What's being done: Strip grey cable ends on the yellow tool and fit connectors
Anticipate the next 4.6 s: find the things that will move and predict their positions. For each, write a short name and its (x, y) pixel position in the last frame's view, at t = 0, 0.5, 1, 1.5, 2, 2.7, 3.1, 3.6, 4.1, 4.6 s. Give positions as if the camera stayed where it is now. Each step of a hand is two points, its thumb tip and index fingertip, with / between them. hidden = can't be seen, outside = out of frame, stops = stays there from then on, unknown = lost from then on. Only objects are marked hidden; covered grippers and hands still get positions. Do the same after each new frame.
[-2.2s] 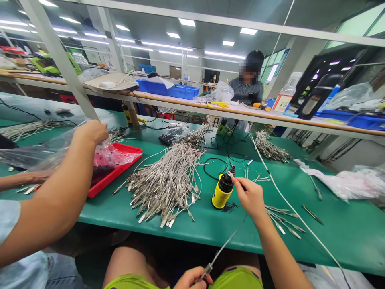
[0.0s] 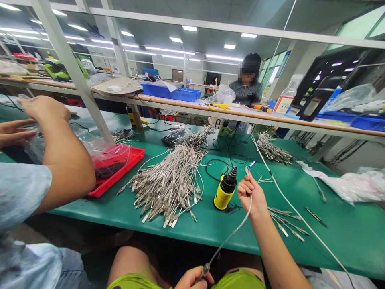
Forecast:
grey cable with connector and split wire ends: (237, 230) (236, 229) (250, 259) (213, 256) (212, 264) (205, 267) (209, 271) (215, 272) (206, 264) (192, 256)
right hand: (249, 174)/(251, 180) (244, 174)/(247, 179) (242, 190)/(239, 201) (225, 257)/(214, 288) (220, 269)/outside (214, 278)/outside (215, 284)/outside (219, 282)/outside (208, 269)/(206, 287) (195, 265)/outside

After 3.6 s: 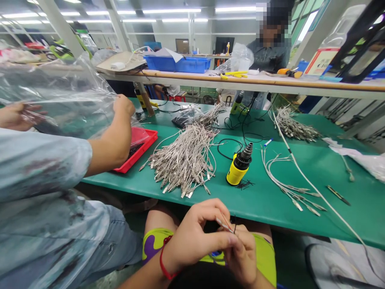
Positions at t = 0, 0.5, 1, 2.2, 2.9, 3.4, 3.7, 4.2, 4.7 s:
grey cable with connector and split wire ends: (232, 234) (223, 227) (209, 220) (214, 227) (219, 232) (224, 230) (224, 231) (215, 229) (218, 229)
left hand: (241, 245)/(234, 241) (222, 219)/(226, 215) (207, 205)/(205, 205) (208, 212)/(209, 207) (212, 210)/(208, 211) (214, 212)/(210, 209) (215, 212)/(215, 209) (210, 211)/(217, 205) (212, 207)/(218, 209)
right hand: (236, 241)/(227, 265) (224, 231)/(223, 243) (212, 227)/(209, 246) (218, 240)/(213, 253) (225, 251)/(225, 272) (228, 249)/(227, 273) (230, 243)/(229, 273) (222, 246)/(217, 255) (221, 249)/(215, 255)

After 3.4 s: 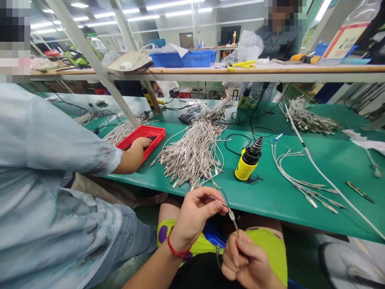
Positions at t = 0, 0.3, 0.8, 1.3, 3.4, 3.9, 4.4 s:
grey cable with connector and split wire ends: (234, 222) (234, 223) (225, 221) (228, 221) hidden hidden hidden
grey cable with connector and split wire ends: hidden hidden hidden hidden (297, 179) (322, 169) (358, 217)
left hand: (224, 204)/(221, 202) (226, 204)/(225, 202) (221, 203)/(227, 198) (222, 200)/(228, 202) unknown
right hand: (239, 241)/(238, 263) (241, 235)/(240, 262) (233, 237)/(227, 246) (231, 240)/(225, 246) (296, 179)/(299, 176) (327, 159)/(320, 157) outside

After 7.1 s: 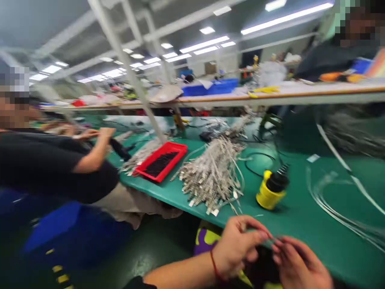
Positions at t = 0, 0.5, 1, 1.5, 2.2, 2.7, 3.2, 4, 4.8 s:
grey cable with connector and split wire ends: (265, 239) (257, 240) (261, 240) (263, 244) (261, 244) (261, 245) (262, 244) (262, 252) (263, 248)
small black heat-shrink sleeve: hidden hidden (284, 245) (288, 255) (285, 251) (281, 249) (282, 253) (280, 259) (279, 252)
left hand: (272, 240)/(266, 239) (271, 241)/(273, 242) (270, 239)/(270, 245) (278, 250)/(278, 253) (276, 245)/(282, 251) (276, 246)/(280, 250) (271, 246)/(272, 252) (276, 257)/(275, 259) (277, 248)/(274, 256)
right hand: (286, 248)/(287, 242) (301, 257)/(300, 252) (299, 259)/(298, 256) (299, 259)/(296, 256) (295, 255)/(293, 252) (290, 254)/(290, 251) (292, 263)/(292, 257) (290, 264)/(289, 259) (288, 261)/(284, 254)

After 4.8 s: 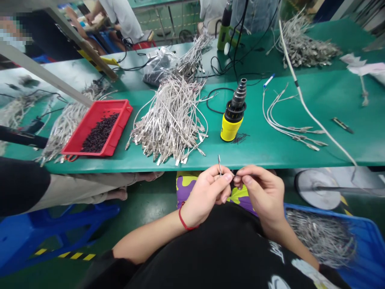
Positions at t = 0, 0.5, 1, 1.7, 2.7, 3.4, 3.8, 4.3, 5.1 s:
grey cable with connector and split wire ends: (221, 177) (221, 179) (219, 181) (218, 186) (218, 186) (218, 185) stops
small black heat-shrink sleeve: (235, 175) (236, 176) (236, 174) (237, 185) (238, 185) (237, 184) (237, 183) stops
left hand: (233, 173)/(231, 180) (235, 177)/(234, 179) (235, 179)/(233, 180) (235, 184)/(232, 187) (237, 188)/(235, 188) (239, 189)/(235, 186) (240, 187)/(236, 187) (233, 182)/(234, 177) (238, 184)/(232, 182)
right hand: (243, 178)/(240, 175) (243, 175)/(241, 173) (241, 175)/(239, 171) (242, 185)/(239, 183) (242, 190)/(241, 186) (240, 189)/(242, 183) (242, 188)/(242, 182) (242, 183)/(241, 179) (240, 182)/(240, 178)

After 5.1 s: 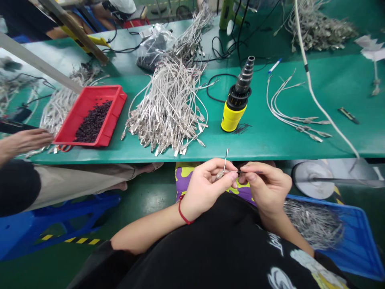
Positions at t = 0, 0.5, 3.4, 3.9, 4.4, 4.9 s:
grey cable with connector and split wire ends: (221, 174) (219, 173) hidden hidden (224, 170) (230, 174)

